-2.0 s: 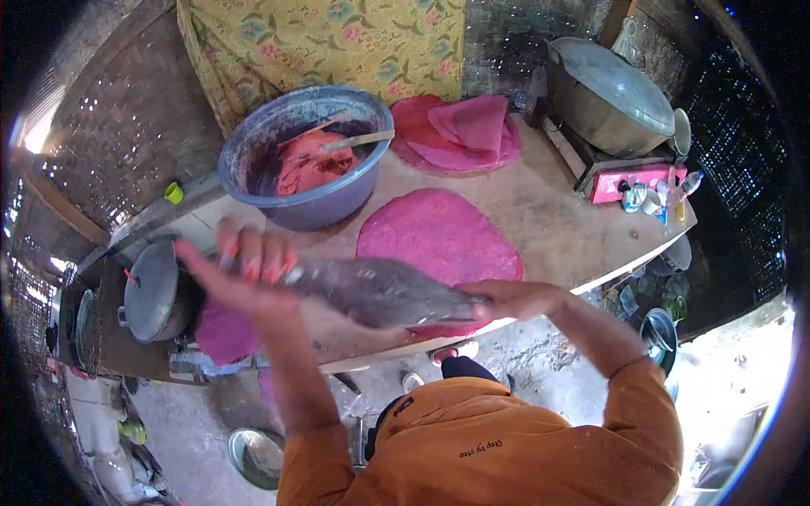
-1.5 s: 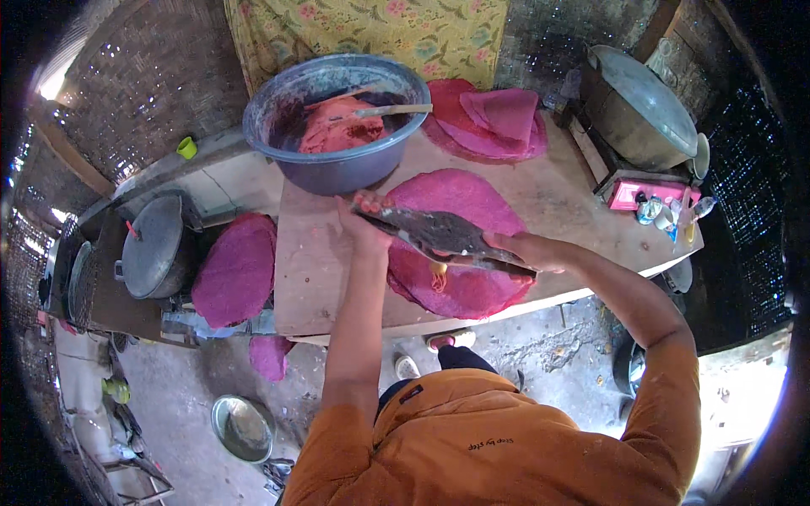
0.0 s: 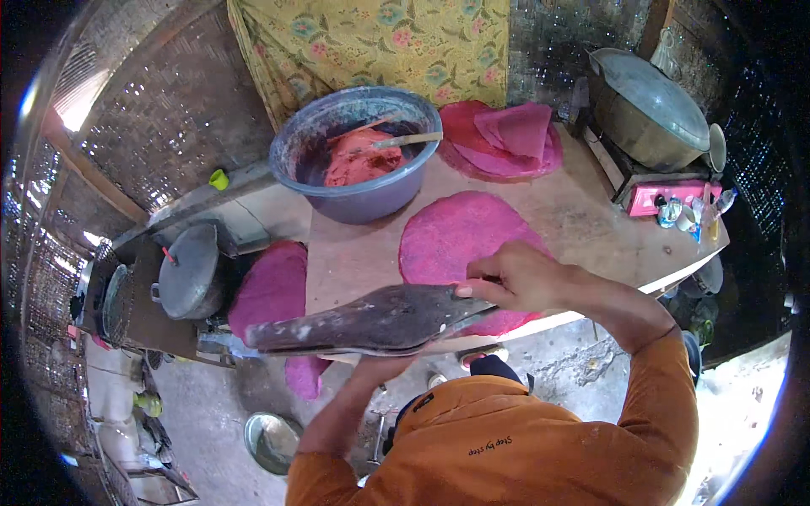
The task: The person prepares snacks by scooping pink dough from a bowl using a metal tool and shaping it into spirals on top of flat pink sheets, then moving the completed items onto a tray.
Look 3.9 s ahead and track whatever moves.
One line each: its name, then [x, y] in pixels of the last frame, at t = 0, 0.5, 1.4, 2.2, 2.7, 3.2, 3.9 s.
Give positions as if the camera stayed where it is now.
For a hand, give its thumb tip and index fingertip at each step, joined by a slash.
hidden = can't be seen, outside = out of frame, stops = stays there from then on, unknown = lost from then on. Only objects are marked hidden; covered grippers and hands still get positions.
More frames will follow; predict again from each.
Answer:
wooden press plunger: [395, 315] [384, 373] [253, 193] [315, 275] [276, 259] hidden hidden
wooden press base with brass tube: [390, 350] [470, 348] [157, 246] [265, 283] [256, 210] [319, 173] [313, 180]
wooden-handled metal spatula: [406, 139] [406, 139] [385, 140] [370, 150] [408, 117] [355, 122] [349, 118]
left hand: [438, 342]/[432, 321] [439, 351]/[442, 348] [174, 252]/[176, 245] [280, 274]/[250, 277] [278, 203]/[263, 199] [353, 168]/[330, 146] [332, 182]/[316, 166]
right hand: [469, 288]/[494, 293] [387, 363]/[322, 330] [387, 138]/[388, 120] [379, 152]/[371, 150] [444, 100]/[432, 98] [378, 146]/[373, 130] [386, 158]/[353, 142]

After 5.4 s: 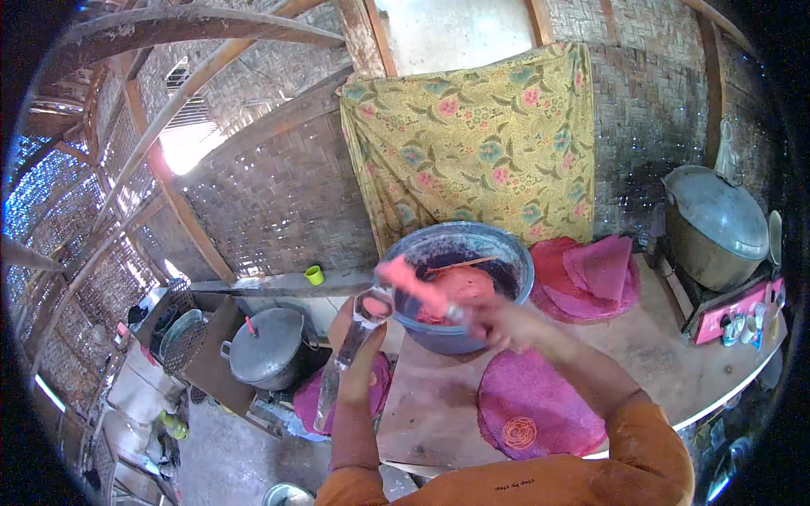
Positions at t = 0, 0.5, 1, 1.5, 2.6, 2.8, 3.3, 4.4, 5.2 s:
wooden press plunger: hidden [451, 398] [594, 391] [593, 428] [616, 398] [605, 384] [606, 385] [620, 381] [617, 385]
wooden press base with brass tube: [367, 316] [330, 337] [499, 421] [534, 444] [583, 422] [579, 403] [581, 406] [601, 397] [605, 402]
wooden-handled metal spatula: [437, 301] [507, 279] stops
left hand: [383, 309]/[369, 299] [341, 337]/[348, 339] [519, 434]/[518, 405] [548, 482]/[558, 464] [545, 338]/[573, 333] [530, 323]/[555, 320] [524, 322]/[550, 322] [554, 316]/[571, 319] [559, 329]/[571, 335]
right hand: [469, 319]/[452, 301] [472, 363]/[467, 338] [583, 429]/[610, 360] [604, 479]/[600, 408] [640, 422]/[606, 444] [634, 415]/[613, 431] [633, 422]/[617, 438] [651, 406]/[644, 438] [642, 413]/[641, 431]

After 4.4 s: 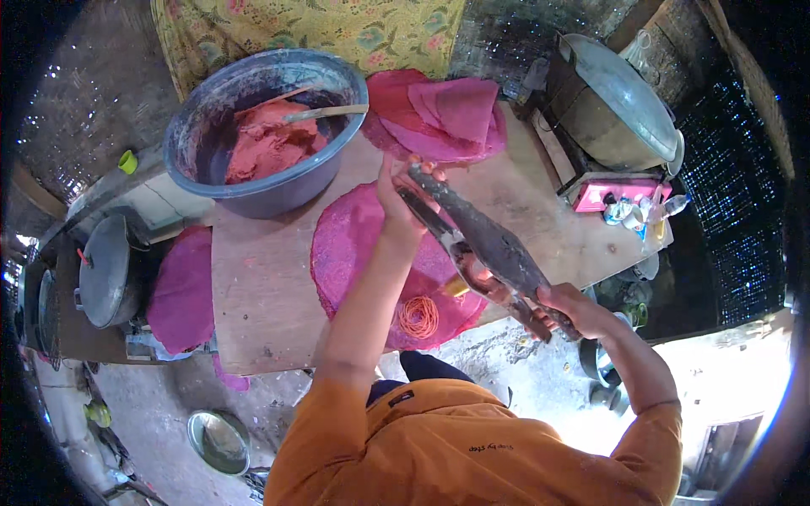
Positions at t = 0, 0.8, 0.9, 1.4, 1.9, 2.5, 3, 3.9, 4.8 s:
wooden press plunger: [495, 248] [489, 250] [479, 243] [493, 208] [496, 203] [473, 207] [363, 249] [323, 231] [392, 239]
wooden press base with brass tube: [471, 268] [476, 271] [466, 262] [481, 230] [483, 224] [460, 224] [359, 274] [325, 258] [397, 264]
left hand: [389, 157]/[414, 160] [398, 173]/[416, 181] [395, 160]/[412, 168] [402, 137]/[423, 143] [402, 128]/[416, 137] [365, 133]/[381, 145] [220, 202]/[236, 220] [206, 224]/[216, 234] [281, 221]/[294, 232]
right hand: [544, 286]/[537, 321] [531, 291]/[529, 309] [524, 283]/[519, 299] [538, 238]/[535, 274] [539, 235]/[539, 266] [520, 230]/[516, 256] [411, 231]/[420, 267] [373, 221]/[407, 245] [440, 226]/[472, 257]

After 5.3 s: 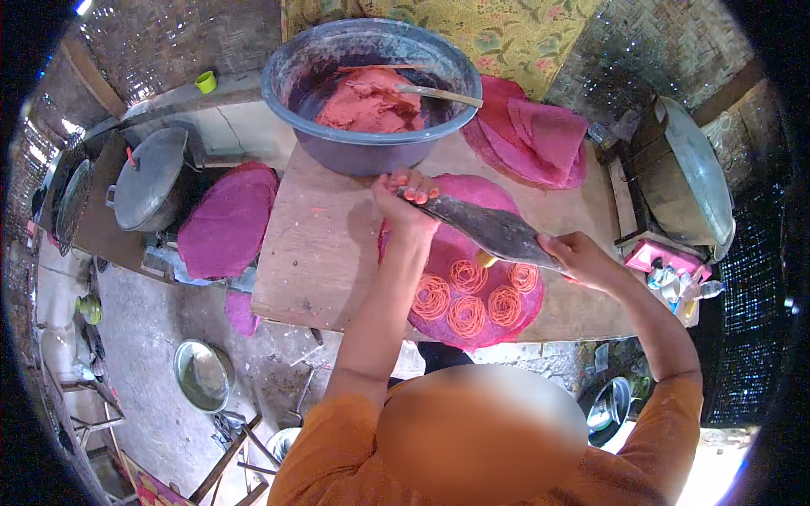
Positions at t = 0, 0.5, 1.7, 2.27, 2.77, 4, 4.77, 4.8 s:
wooden press plunger: [494, 230] [488, 239] [272, 366] [424, 53] [229, 205] hidden hidden hidden
wooden press base with brass tube: [487, 256] [483, 260] [426, 336] [222, 146] [168, 191] [255, 153] [233, 156] [258, 152]
wooden-handled metal spatula: [439, 94] [439, 94] [439, 94] [420, 84] [404, 76] [437, 76] [394, 105] [387, 108]
left hand: [384, 171]/[396, 186] [387, 181]/[400, 197] [404, 330]/[416, 299] [239, 151]/[235, 120] [186, 183]/[169, 177] [301, 138]/[275, 123] [269, 151]/[248, 137] [283, 150]/[260, 135]
right hand: [540, 240]/[546, 273] [531, 251]/[538, 271] [377, 446]/[276, 435] [586, 25]/[574, 21] [416, 85]/[415, 74] [509, 71]/[483, 70] [474, 150]/[438, 86] [461, 148]/[425, 93]

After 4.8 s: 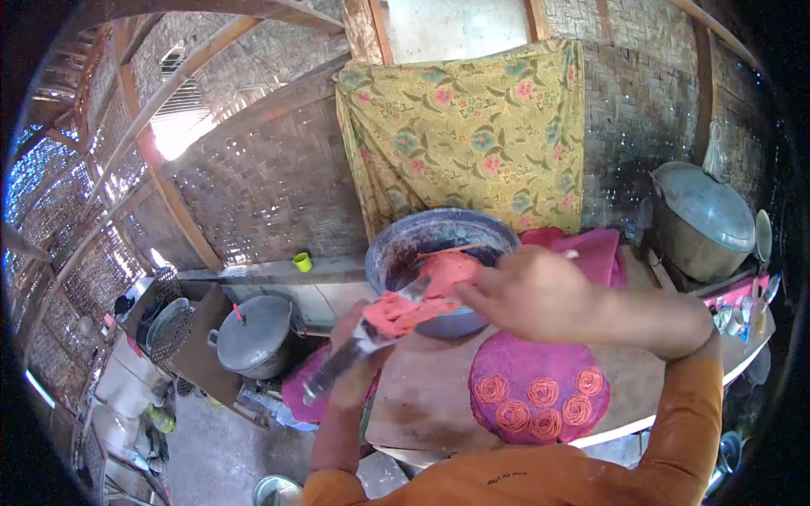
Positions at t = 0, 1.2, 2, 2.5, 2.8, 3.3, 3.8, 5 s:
wooden press plunger: hidden hidden hidden hidden [353, 374] [578, 377] [570, 384] [657, 278]
wooden press base with brass tube: [377, 328] [388, 327] [342, 311] [344, 314] [290, 332] [429, 378] [533, 421] [627, 318]
wooden-handled metal spatula: [453, 301] [430, 296] [410, 322] [408, 290] [499, 266] stops
round pink mesh sheet: [538, 383] [538, 383] [538, 383] [538, 383] [538, 383] [538, 383] [538, 383] [515, 394]
left hand: [393, 326]/[378, 317] [400, 332]/[387, 317] [370, 301]/[357, 295] [363, 305]/[346, 292] [318, 340]/[307, 331] [450, 386]/[443, 369] [569, 448]/[570, 422] [554, 454]/[551, 454]
right hand: [491, 312]/[469, 290] [466, 308]/[455, 294] [452, 337]/[430, 319] [441, 308]/[431, 300] [461, 292]/[462, 277] [598, 361]/[554, 380] [583, 425]/[584, 365] [669, 317]/[634, 329]

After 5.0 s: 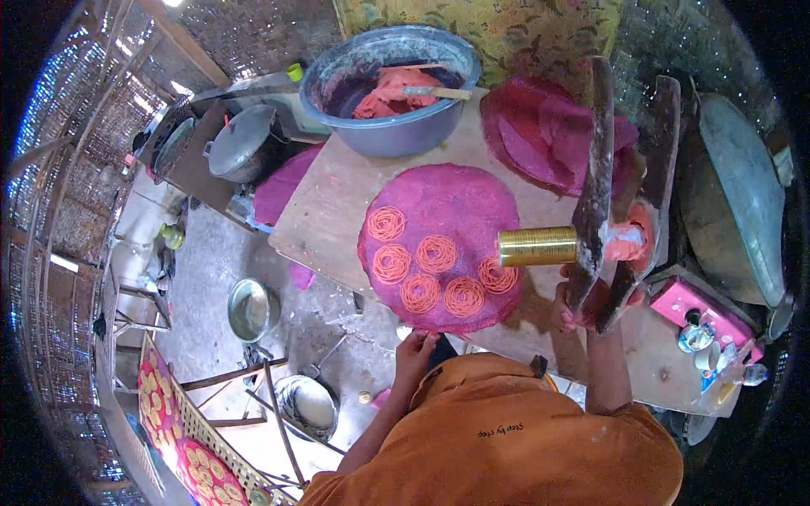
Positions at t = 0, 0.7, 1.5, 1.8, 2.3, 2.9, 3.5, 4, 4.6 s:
wooden press plunger: [648, 215] [643, 217] [398, 204] [393, 229] [376, 233] [390, 230] [424, 232] [431, 241] [407, 200]
wooden press base with brass tube: [585, 234] [574, 235] [373, 243] [384, 259] [371, 264] [381, 254] [414, 259] [423, 270] [408, 224]
round pink mesh sheet: [440, 248] [400, 240] [383, 242] stops
left hand: [434, 336]/[435, 335] [315, 243]/[311, 247] [266, 178]/[301, 154] [292, 217]/[311, 206] [274, 224]/[289, 219] [286, 198]/[305, 200] [322, 198]/[336, 201] [329, 203]/[342, 209] [316, 181]/[329, 183]
right hand: [635, 278]/[589, 256] [640, 274]/[590, 257] [476, 193]/[449, 258] [424, 227]/[446, 270] [413, 237]/[457, 274] [441, 234]/[454, 263] [469, 230]/[492, 275] [479, 244]/[499, 279] [440, 193]/[470, 229]

